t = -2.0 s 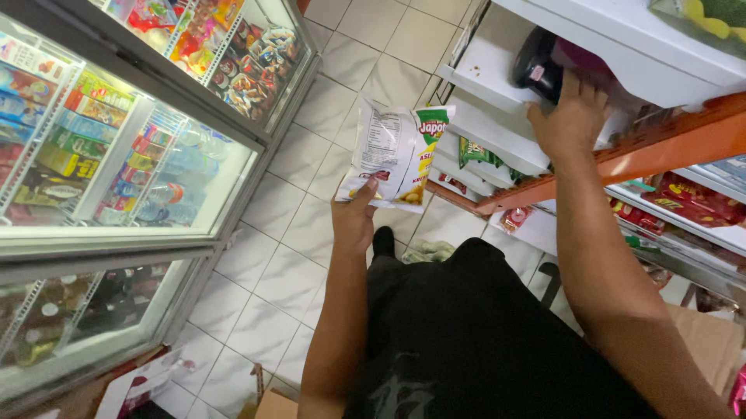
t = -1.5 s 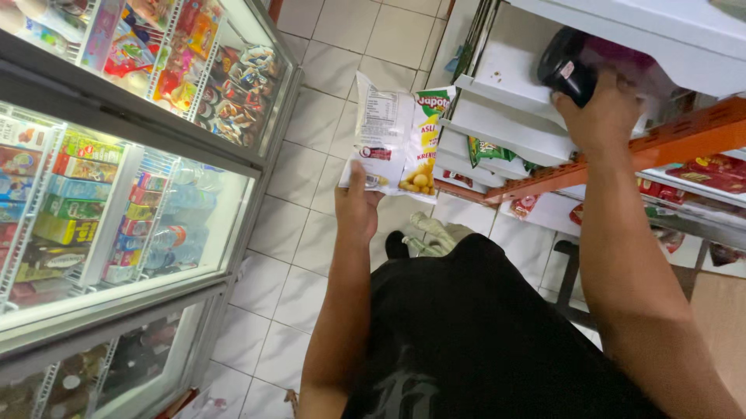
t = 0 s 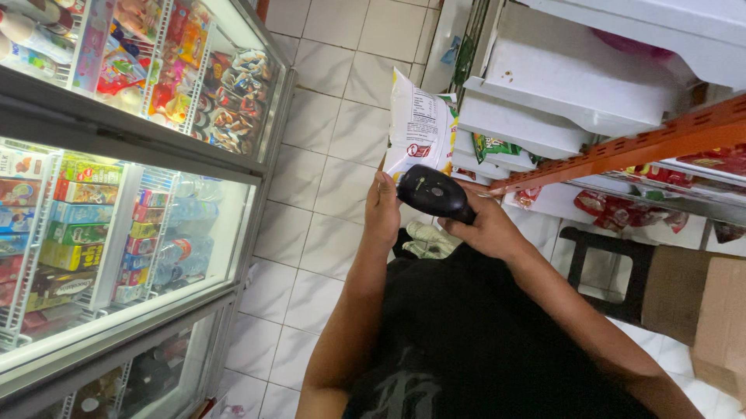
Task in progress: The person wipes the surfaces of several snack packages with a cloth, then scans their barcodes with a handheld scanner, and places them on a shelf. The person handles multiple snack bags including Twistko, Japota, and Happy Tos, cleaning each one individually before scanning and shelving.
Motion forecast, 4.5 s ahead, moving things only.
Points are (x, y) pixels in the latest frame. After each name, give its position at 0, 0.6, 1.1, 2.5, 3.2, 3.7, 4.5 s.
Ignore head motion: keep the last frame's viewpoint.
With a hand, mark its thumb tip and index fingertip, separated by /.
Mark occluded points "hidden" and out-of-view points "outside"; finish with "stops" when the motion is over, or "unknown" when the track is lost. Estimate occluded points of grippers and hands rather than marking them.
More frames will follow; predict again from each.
green Japota chip bag: (420, 134) (415, 138) (458, 153) outside outside outside outside
black handheld barcode scanner: (436, 194) (578, 91) (559, 60) (583, 80) stops
left hand: (380, 173)/(399, 155) (362, 170)/(387, 159) (409, 173)/(430, 168) outside outside outside outside
right hand: (442, 224)/(440, 186) (563, 140)/(596, 105) (570, 91)/(599, 53) outside outside outside outside

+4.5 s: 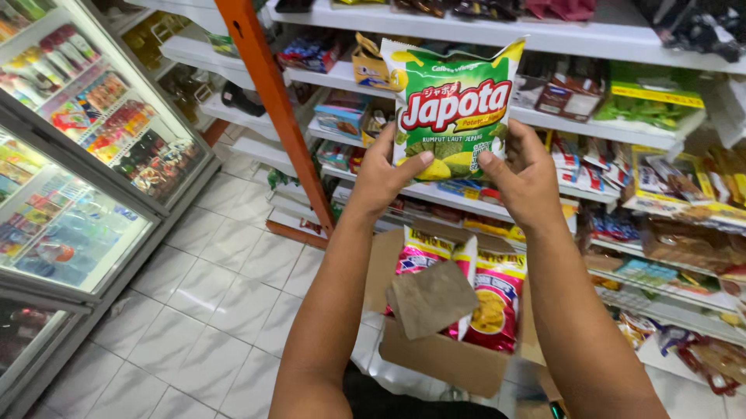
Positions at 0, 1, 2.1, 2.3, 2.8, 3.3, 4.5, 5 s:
green Japota chip bag: (452, 111) outside outside outside hidden hidden hidden hidden
left hand: (429, 155)/(421, 119) outside outside outside (340, 225)/(342, 227) (475, 374)/(478, 375) outside outside
right hand: (482, 152)/(494, 119) outside outside outside (372, 291)/(370, 290) outside outside outside

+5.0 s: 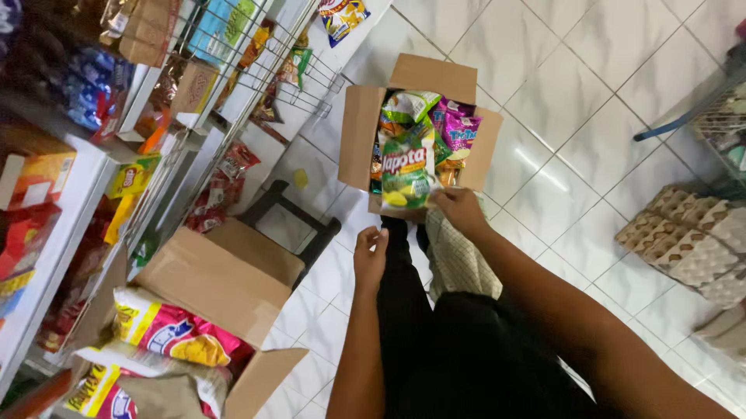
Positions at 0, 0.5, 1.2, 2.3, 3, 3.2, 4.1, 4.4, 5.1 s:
green Japota chip bag: (407, 170) (380, 256) outside outside outside outside outside outside outside
folded beige cloth: (163, 398) (163, 398) (163, 398) outside outside outside outside outside outside
left hand: (384, 233)/(377, 228) (374, 258)/(363, 252) outside outside outside outside outside outside outside
right hand: (437, 195)/(436, 197) (415, 236)/(415, 246) (301, 241)/(304, 241) outside outside outside outside outside outside

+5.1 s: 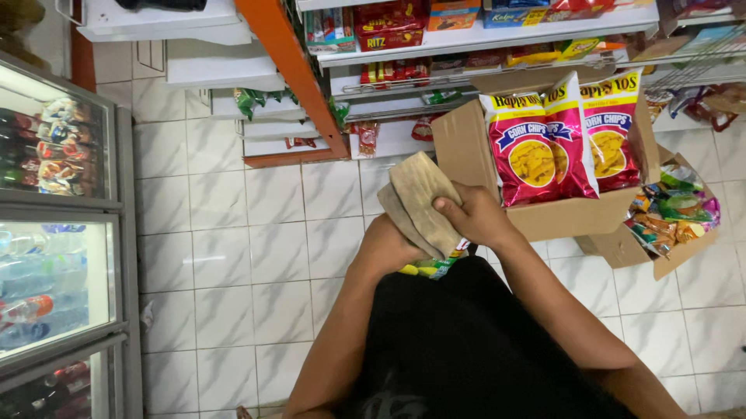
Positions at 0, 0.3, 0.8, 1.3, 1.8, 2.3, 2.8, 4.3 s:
green Japota chip bag: (429, 261) (427, 247) (432, 228) (436, 244) (432, 238) (405, 220) (404, 217) (395, 187)
folded beige cloth: (420, 200) (417, 187) (466, 142) (405, 183) (413, 168) (449, 159) (413, 175) (455, 135)
left hand: (438, 249)/(426, 217) (433, 245)/(413, 206) (433, 241)/(408, 200) (437, 242)/(427, 217) (440, 238)/(420, 201) (413, 231)/(381, 197) (419, 226)/(384, 188) (399, 196)/(364, 171)
right hand: (433, 201)/(434, 189) (436, 182)/(435, 184) (496, 143)/(472, 154) (423, 182)/(423, 179) (435, 163)/(425, 174) (468, 158)/(466, 160) (432, 160)/(427, 168) (467, 125)/(437, 133)

